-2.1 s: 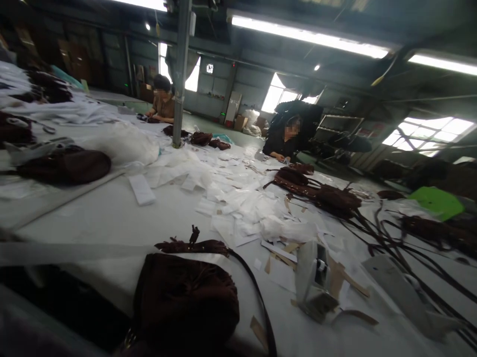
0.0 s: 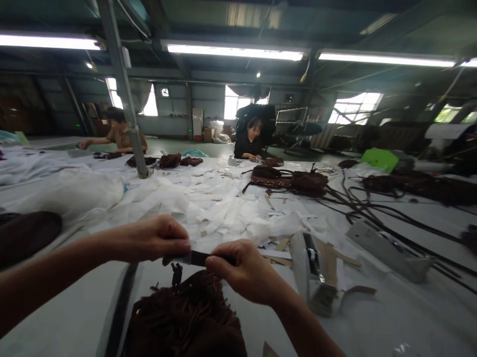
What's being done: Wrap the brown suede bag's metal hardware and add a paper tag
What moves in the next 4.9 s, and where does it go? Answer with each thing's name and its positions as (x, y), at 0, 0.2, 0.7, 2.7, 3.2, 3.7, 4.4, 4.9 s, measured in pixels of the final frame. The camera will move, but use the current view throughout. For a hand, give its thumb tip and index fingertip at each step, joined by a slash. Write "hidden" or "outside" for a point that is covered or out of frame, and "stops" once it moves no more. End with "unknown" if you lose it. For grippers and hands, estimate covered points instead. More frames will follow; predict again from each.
brown suede fringed bag with strap: (186, 319) (186, 307) (190, 300) (177, 306) (172, 320) (173, 336) (202, 325) (193, 328)
long translucent strap sleeve: (128, 283) (134, 267) (156, 259) (148, 333) outside (113, 308) (165, 254) (189, 252)
left hand: (191, 247)/(171, 262) (201, 242)/(183, 257) (203, 240)/(187, 252) unknown
right hand: (213, 262)/(220, 278) (209, 252)/(216, 267) (212, 247)/(220, 260) (195, 310)/(185, 310) (190, 340)/(179, 343) (222, 300)/(218, 289) (246, 272)/(245, 288) (230, 305)/(230, 297)

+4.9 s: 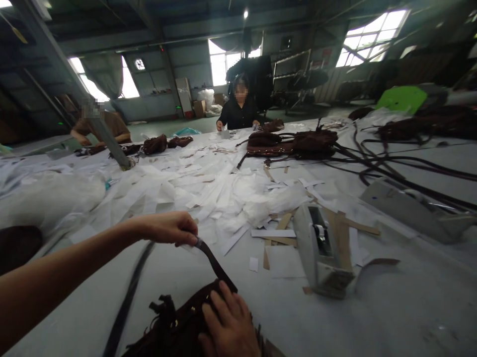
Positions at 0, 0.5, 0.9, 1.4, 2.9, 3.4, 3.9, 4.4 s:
brown suede fringed bag with strap: (186, 329) (205, 330) (199, 320) (193, 326) (193, 329) (201, 336) (191, 336) (162, 346)
long translucent strap sleeve: (138, 273) (132, 262) (140, 263) (143, 296) (152, 306) (146, 290) (148, 302) (121, 341)
left hand: (194, 240)/(185, 244) (188, 233)/(175, 235) (178, 247)/(185, 237) (189, 260)/(189, 266) (198, 275)/(205, 286) (203, 278)/(193, 286) (198, 280)/(190, 286) (159, 314)/(180, 300)
right hand: (210, 326)/(209, 315) (242, 298)/(241, 292) (222, 285)/(217, 278) (216, 290)/(213, 279) (221, 294)/(217, 281) (211, 291)/(205, 298) (210, 299)/(205, 290) (184, 345)/(181, 328)

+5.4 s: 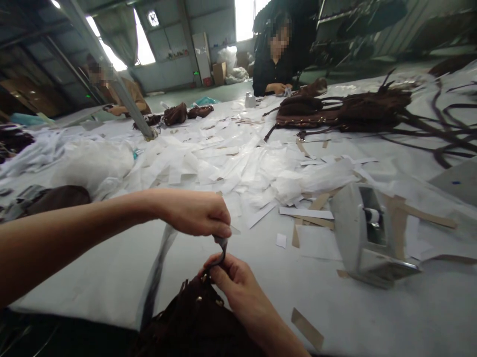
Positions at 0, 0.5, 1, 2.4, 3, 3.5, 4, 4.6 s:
brown suede fringed bag with strap: (192, 325) (206, 327) (211, 327) outside outside (204, 285) (211, 275) (202, 277)
long translucent strap sleeve: (160, 260) (150, 285) (155, 295) (171, 345) (111, 314) (127, 256) (158, 259) (178, 260)
left hand: (226, 231)/(210, 239) (193, 266)/(187, 276) (211, 264)/(194, 279) outside (69, 328)/(59, 336) (122, 231)/(134, 220) (218, 228)/(210, 240) (226, 243)/(214, 249)
right hand: (209, 263)/(207, 271) (215, 276)/(219, 296) (226, 282)/(220, 281) outside/(209, 310) (214, 277)/(222, 295) (225, 225)/(233, 239) (248, 234)/(240, 242) (239, 252)/(239, 235)

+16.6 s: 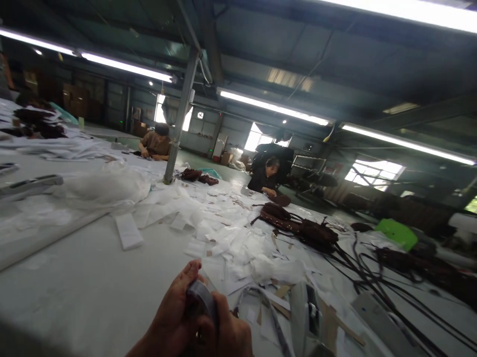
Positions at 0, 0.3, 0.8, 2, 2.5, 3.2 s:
brown suede fringed bag with strap: (201, 335) (206, 338) (235, 348) (226, 354) (228, 347) outside
long translucent strap sleeve: (203, 296) (204, 302) (201, 311) (232, 312) (231, 300) hidden
left hand: (200, 262)/(196, 275) (204, 272)/(204, 277) (202, 278)/(202, 274) (230, 266)/(227, 271) (222, 257)/(228, 272) (254, 266)/(252, 275)
right hand: (203, 318)/(205, 295) (215, 327)/(210, 290) (208, 326)/(204, 315) (225, 318)/(230, 314) (236, 314)/(233, 311) (239, 294)/(241, 299)

